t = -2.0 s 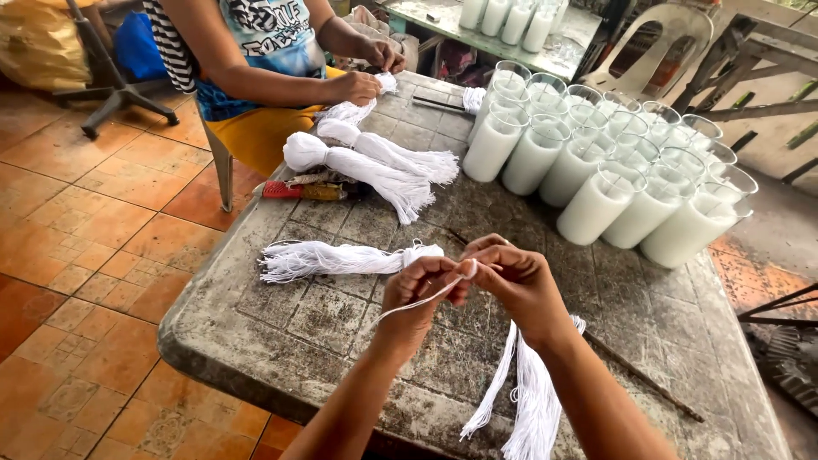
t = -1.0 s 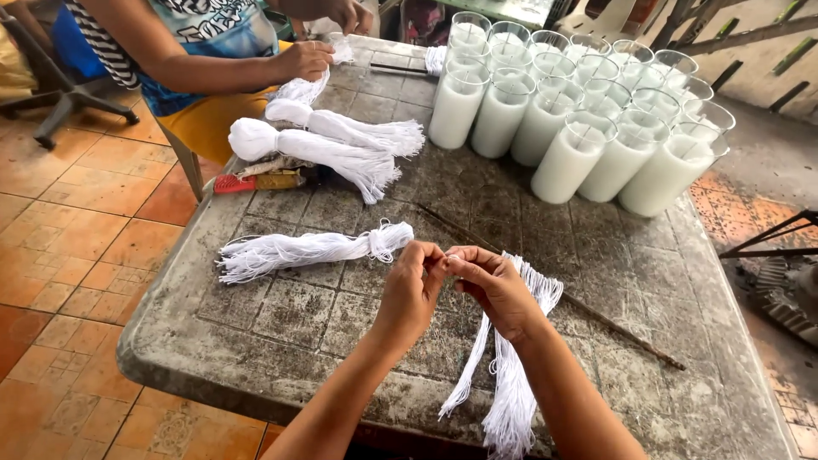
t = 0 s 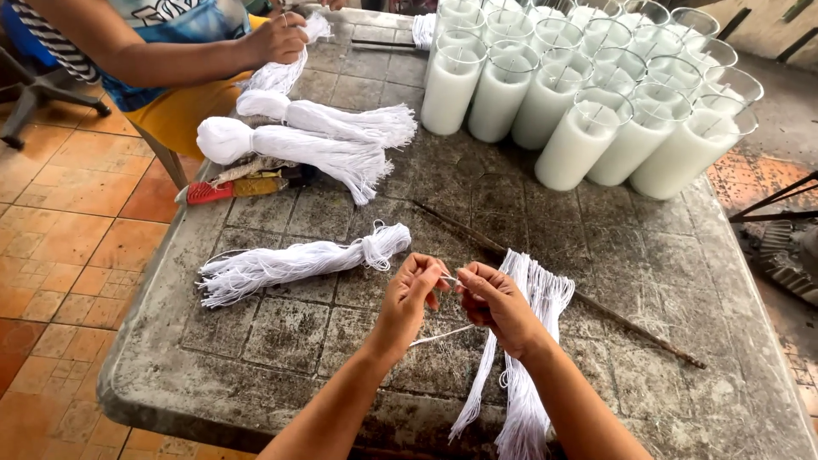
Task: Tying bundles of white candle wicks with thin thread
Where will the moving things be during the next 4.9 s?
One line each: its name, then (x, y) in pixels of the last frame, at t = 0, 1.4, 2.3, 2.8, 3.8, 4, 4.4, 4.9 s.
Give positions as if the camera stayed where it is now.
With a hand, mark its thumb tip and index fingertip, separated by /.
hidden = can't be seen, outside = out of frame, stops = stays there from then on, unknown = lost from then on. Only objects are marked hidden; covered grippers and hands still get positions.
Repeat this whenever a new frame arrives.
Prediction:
thin white wick strands: (451, 280) (446, 270) (448, 281) (503, 284) (482, 338) (472, 318) (460, 311) (458, 307)
left hand: (435, 268)/(439, 276) (428, 261)/(431, 267) (439, 276)/(435, 278) (489, 303)/(497, 309) (384, 272)/(379, 241) (385, 281)/(388, 237) (380, 277)/(391, 240) (382, 279)/(391, 247)
right hand: (462, 270)/(462, 287) (461, 272)/(457, 279) (445, 293)/(454, 308) (523, 255)/(475, 249) (537, 257)/(509, 256) (439, 289)/(432, 274) (403, 244)/(406, 255) (407, 253)/(413, 250)

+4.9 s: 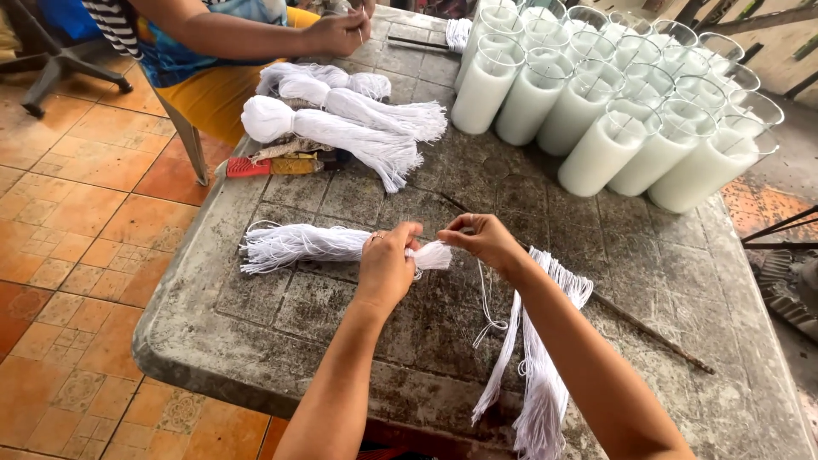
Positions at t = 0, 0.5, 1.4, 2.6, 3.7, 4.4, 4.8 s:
thin white wick strands: (484, 294) (583, 309) (447, 295) (430, 311) (485, 272) (503, 265) (485, 256)
left hand: (409, 264)/(421, 233) (419, 234)/(415, 217) (386, 310)/(385, 305) (405, 346)/(392, 341) (463, 233)/(460, 240) (502, 271)/(503, 275) (487, 254)/(490, 248)
right hand: (439, 239)/(444, 237) (560, 341)/(567, 347) (471, 269)/(476, 257) (442, 302)/(451, 295) (500, 265)/(501, 239) (500, 264)/(500, 265) (490, 259)/(489, 255)

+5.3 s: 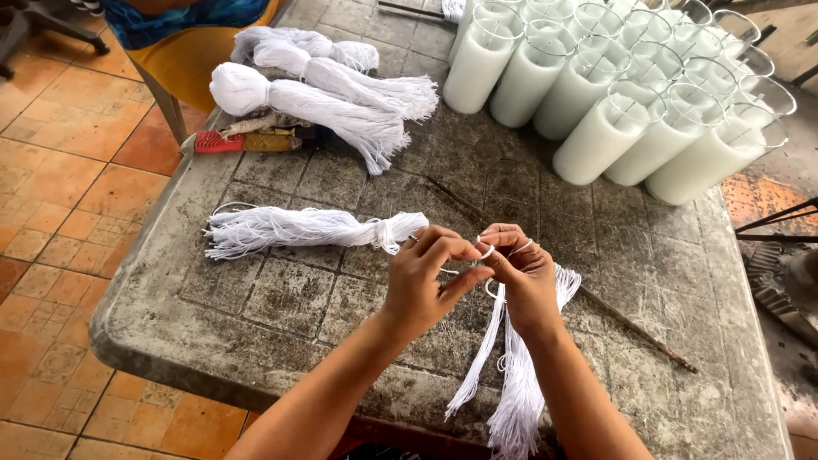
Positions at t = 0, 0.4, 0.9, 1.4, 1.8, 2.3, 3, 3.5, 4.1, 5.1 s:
thin white wick strands: (483, 253) (479, 247) (466, 253) (459, 239) (455, 264) (478, 243) (486, 256) (486, 253) (477, 244) (517, 253)
left hand: (489, 268)/(473, 258) (464, 242)/(472, 246) (455, 246)/(455, 248) (426, 224)/(431, 232) (449, 244)/(450, 255) (471, 259)/(463, 253) (467, 267)/(474, 269) (477, 268)/(480, 235) (460, 243)/(464, 241) (476, 275)/(493, 260)
right hand: (478, 244)/(481, 244) (474, 252)/(474, 255) (479, 245)/(471, 257) (479, 241)/(477, 251) (448, 268)/(446, 254) (473, 250)/(471, 241) (487, 249)/(486, 243) (472, 247)/(475, 251) (475, 248)/(479, 242) (563, 228)/(550, 211)

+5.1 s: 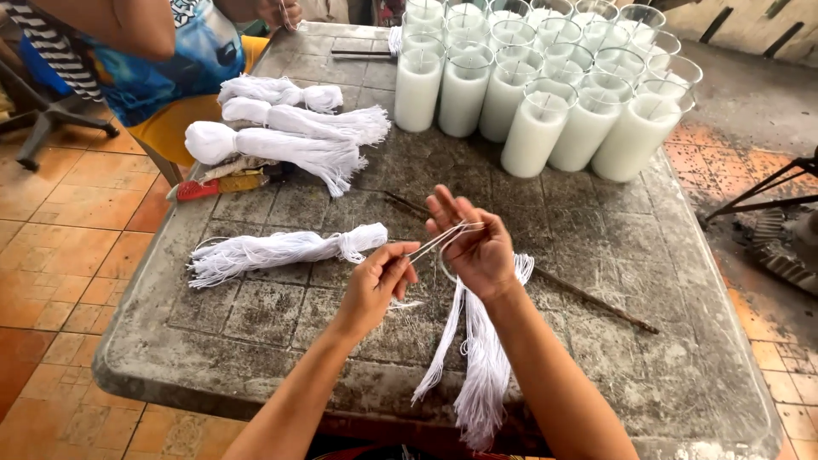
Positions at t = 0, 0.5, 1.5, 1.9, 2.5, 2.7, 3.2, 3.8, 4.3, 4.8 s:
tied bundle of white wicks: (289, 249) (289, 249) (274, 250) (271, 253) (268, 251) (280, 259) stops
thin white wick strands: (438, 240) (414, 277) (379, 218) (363, 205) (446, 310) (396, 243) (389, 282) (360, 309) (357, 273) (376, 307)
left hand: (404, 265)/(418, 250) (342, 231)/(341, 220) (312, 231)/(316, 230) (318, 235)/(322, 230) (322, 238)/(319, 222) (324, 234)/(369, 211) (313, 301)/(319, 284) (338, 315)/(327, 313) (315, 268)/(341, 240) (324, 269)/(326, 270)
right hand: (476, 212)/(459, 198) (471, 218)/(447, 197) (347, 229)/(346, 220) (332, 225)/(332, 218) (561, 250)/(561, 323) (357, 269)/(358, 258) (463, 223)/(465, 218) (370, 329)/(376, 308) (344, 287)/(346, 282) (401, 257)/(419, 253)

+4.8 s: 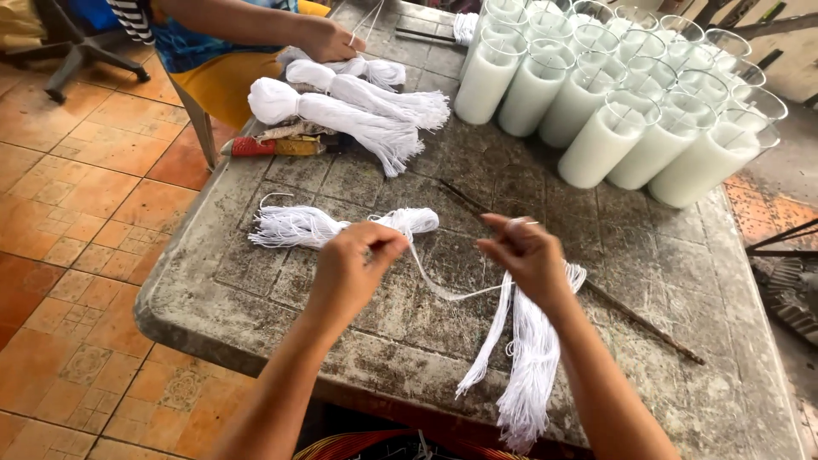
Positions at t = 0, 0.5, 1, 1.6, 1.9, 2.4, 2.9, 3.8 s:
thin white wick strands: (447, 293) (431, 257) (443, 275) (469, 253) (468, 254) (459, 250) (475, 255) (490, 249)
left hand: (404, 247)/(403, 248) (438, 296)/(444, 290) (446, 258)/(445, 255) (458, 252)/(455, 253) (458, 243)/(466, 242) (439, 244)/(447, 250) (445, 252)/(449, 259) (470, 262)/(461, 266)
right hand: (475, 246)/(493, 245) (429, 247)/(420, 242) (446, 259)/(451, 257) (457, 248)/(464, 247) (470, 248)/(472, 250) (470, 248)/(467, 257) (481, 241)/(455, 248) (518, 227)/(495, 215)

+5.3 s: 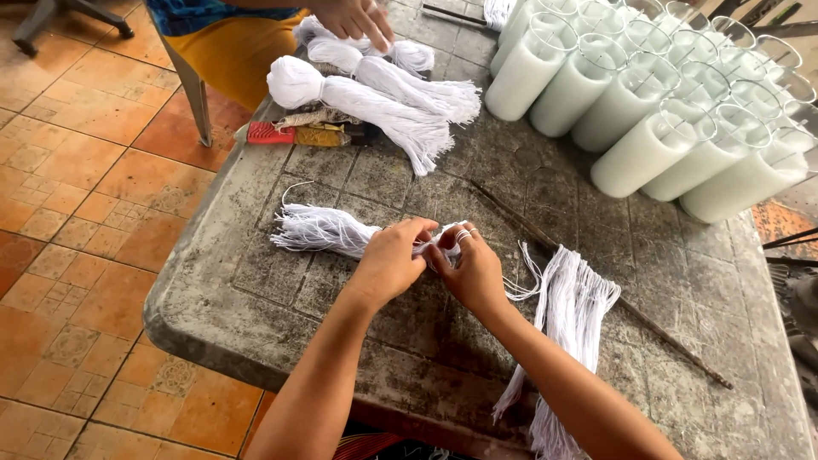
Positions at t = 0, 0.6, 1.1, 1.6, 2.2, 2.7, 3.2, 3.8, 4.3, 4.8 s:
tied bundle of white wicks: (366, 239) (373, 239) (391, 260) stops
thin white wick strands: (492, 262) (516, 271) (515, 296) (486, 289) (442, 293) (437, 304) (530, 306) (518, 289) (505, 277) (524, 299)
left hand: (421, 259)/(435, 231) (427, 253)/(430, 243) (500, 255)/(529, 234) (409, 318)/(417, 299) (401, 294)/(391, 293) (386, 339)/(373, 338) (529, 347)/(536, 314) (415, 312)/(418, 315) (489, 284)/(487, 275) (521, 338)/(524, 339)
right hand: (429, 248)/(444, 248) (516, 280)/(500, 279) (527, 297)/(528, 283) (570, 252)/(569, 243) (467, 301)/(477, 293) (460, 324)/(464, 304) (520, 300)/(526, 294) (612, 269)/(617, 276) (488, 294)/(486, 287) (511, 307)/(508, 310)

